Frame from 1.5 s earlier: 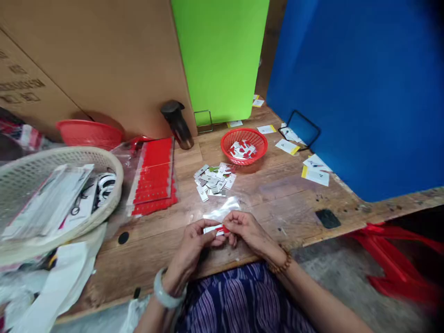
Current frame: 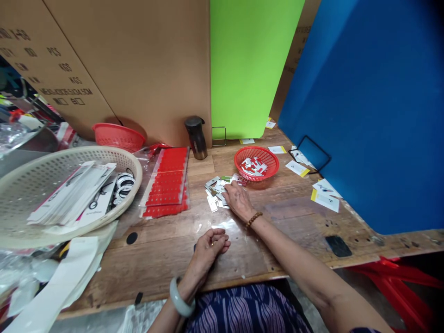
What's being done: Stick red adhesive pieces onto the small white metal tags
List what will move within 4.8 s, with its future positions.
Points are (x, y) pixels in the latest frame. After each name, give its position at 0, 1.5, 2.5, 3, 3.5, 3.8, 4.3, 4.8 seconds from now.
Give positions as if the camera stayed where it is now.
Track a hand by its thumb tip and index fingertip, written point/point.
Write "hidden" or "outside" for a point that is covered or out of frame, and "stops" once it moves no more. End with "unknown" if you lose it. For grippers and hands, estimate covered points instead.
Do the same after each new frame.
small white metal tag: hidden (212, 222) (223, 224) (225, 229) (228, 238) stops
red adhesive piece: hidden (226, 247) (223, 247) (239, 239) (235, 239) stops
left hand: (229, 237)/(225, 233) (222, 221)/(214, 216) (228, 226)/(224, 220) (227, 234)/(225, 225) (234, 245)/(232, 232) (238, 245)/(233, 232) stops
right hand: (226, 192)/(225, 192) (238, 245)/(234, 247) (234, 250)/(232, 256) (245, 241)/(247, 243) (243, 237)/(244, 240) (245, 238)/(245, 242) (246, 239)/(243, 245) (244, 239)/(242, 245)

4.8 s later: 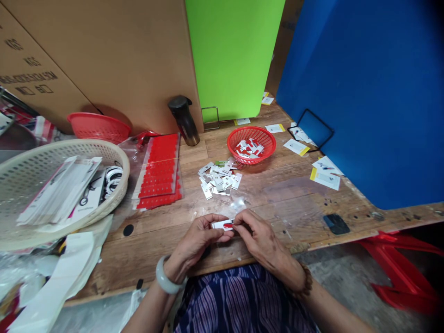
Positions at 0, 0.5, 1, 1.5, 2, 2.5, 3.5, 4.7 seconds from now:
left hand: (231, 232)/(228, 220) (231, 232)/(228, 220) (232, 225)/(227, 219) (231, 224)/(225, 217) (231, 225)/(225, 218) (230, 226)/(224, 220) (228, 226)/(225, 222) (210, 222)/(206, 215)
right hand: (237, 225)/(236, 231) (238, 224)/(235, 230) (236, 225)/(234, 230) (236, 223)/(235, 226) (237, 221)/(235, 223) (238, 219)/(240, 212) (230, 229)/(227, 222) (255, 153)/(255, 148)

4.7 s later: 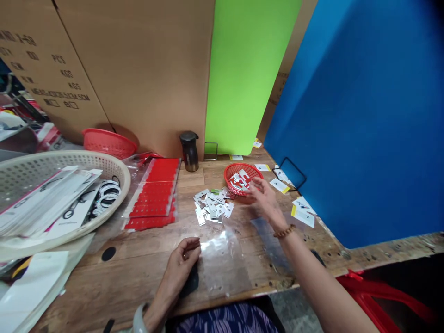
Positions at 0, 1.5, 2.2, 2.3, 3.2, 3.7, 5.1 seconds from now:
clear plastic backing sheet: (223, 261) (176, 247) (94, 165) (83, 179) (58, 186) stops
sheet of red adhesive pieces: (154, 197) (154, 197) (154, 197) (154, 197) (154, 197) (155, 198) (186, 254)
left hand: (204, 247)/(199, 241) (159, 233)/(166, 220) (77, 167)/(70, 149) (60, 180)/(53, 174) (141, 237)/(142, 222) (164, 230)/(154, 209) (167, 234)/(167, 217)
right hand: (249, 187)/(248, 182) (195, 266)/(181, 268) (173, 225)/(162, 217) (166, 221)/(159, 209) (155, 209)/(155, 209) (155, 201)/(155, 205) (213, 287)/(215, 291)

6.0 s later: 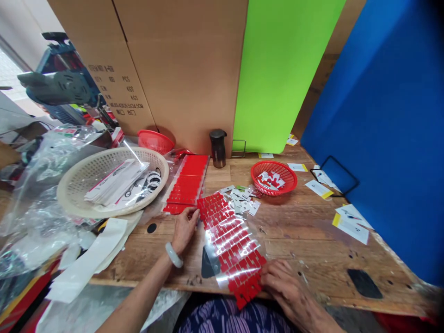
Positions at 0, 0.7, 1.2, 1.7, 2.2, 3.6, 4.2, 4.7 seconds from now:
sheet of red adhesive pieces: (231, 246) (233, 251) (232, 248) (223, 251) stops
small red basket of tags: (273, 179) (273, 179) (273, 179) (273, 179) (273, 177) (286, 186) stops
left hand: (199, 211)/(200, 215) (189, 267)/(179, 251) (213, 252)/(210, 238) (233, 267)/(237, 243) (235, 270)/(237, 245) (234, 237)/(244, 230) (230, 226)/(230, 220) (244, 229)/(239, 231)
right hand: (264, 286)/(263, 294) (286, 245)/(276, 244) (268, 214)/(259, 208) (233, 198)/(236, 189) (274, 191)/(271, 192) (253, 219)/(255, 210) (248, 200)/(245, 206) (253, 226)/(249, 226)

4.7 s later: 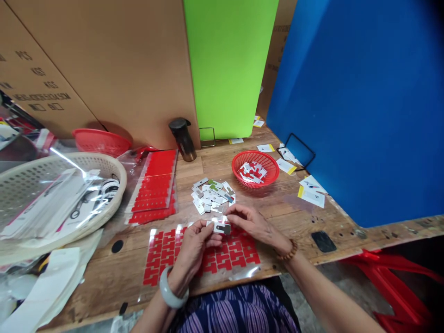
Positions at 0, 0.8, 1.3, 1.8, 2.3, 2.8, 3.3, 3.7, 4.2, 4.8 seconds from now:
small white metal tag: (220, 228) (230, 252) (243, 233) (244, 233) (245, 232) (242, 233) (228, 240) stops
red adhesive piece: hidden hidden hidden hidden (254, 260) (260, 255) (236, 242) stops
left hand: (218, 223)/(214, 226) (235, 251)/(233, 254) (248, 232)/(245, 231) (248, 234)/(246, 229) (247, 234)/(246, 229) (247, 238)/(243, 230) (232, 250)/(230, 235) (236, 251)/(234, 236) (238, 251)/(235, 236) (239, 247)/(235, 236)
right hand: (227, 219)/(224, 219) (241, 259)/(232, 251) (261, 258)/(258, 262) (260, 257)/(255, 258) (262, 261)/(258, 267) (268, 254)/(270, 258) (244, 241)/(246, 245) (247, 244)/(246, 248) stops

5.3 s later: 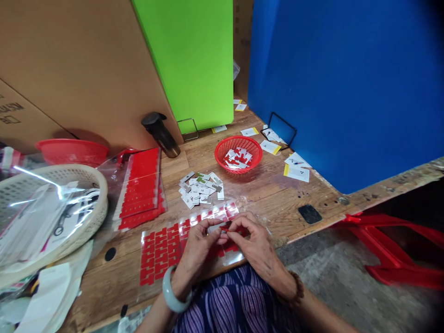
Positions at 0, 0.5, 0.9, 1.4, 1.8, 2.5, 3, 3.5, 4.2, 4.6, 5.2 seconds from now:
small white metal tag: (217, 228) (217, 227) (216, 228) (215, 230) (211, 232) (210, 234) (226, 179) hidden hidden hidden hidden
red adhesive piece: (225, 228) (224, 226) (225, 226) (223, 228) (219, 230) (220, 232) (231, 182) hidden hidden hidden hidden
small white metal tag: hidden hidden hidden hidden hidden hidden hidden (212, 187) (215, 227) (222, 236) (220, 220)
left hand: (227, 230)/(222, 222) (224, 231)/(220, 223) (223, 232)/(219, 225) (221, 234)/(218, 225) (215, 236)/(213, 227) (217, 236)/(214, 229) (211, 225)/(210, 222) (212, 228)/(210, 224) (218, 223)/(217, 222) (223, 232)/(221, 233) (220, 224)/(217, 217)
right hand: (233, 231)/(232, 235) (233, 226)/(230, 228) (233, 227)/(230, 228) (230, 227)/(228, 228) (228, 225)/(226, 215) (218, 226)/(222, 233) (232, 185)/(236, 187) (218, 191)/(216, 189) (227, 229)/(220, 226) (232, 239)/(225, 235) (251, 223)/(247, 228)

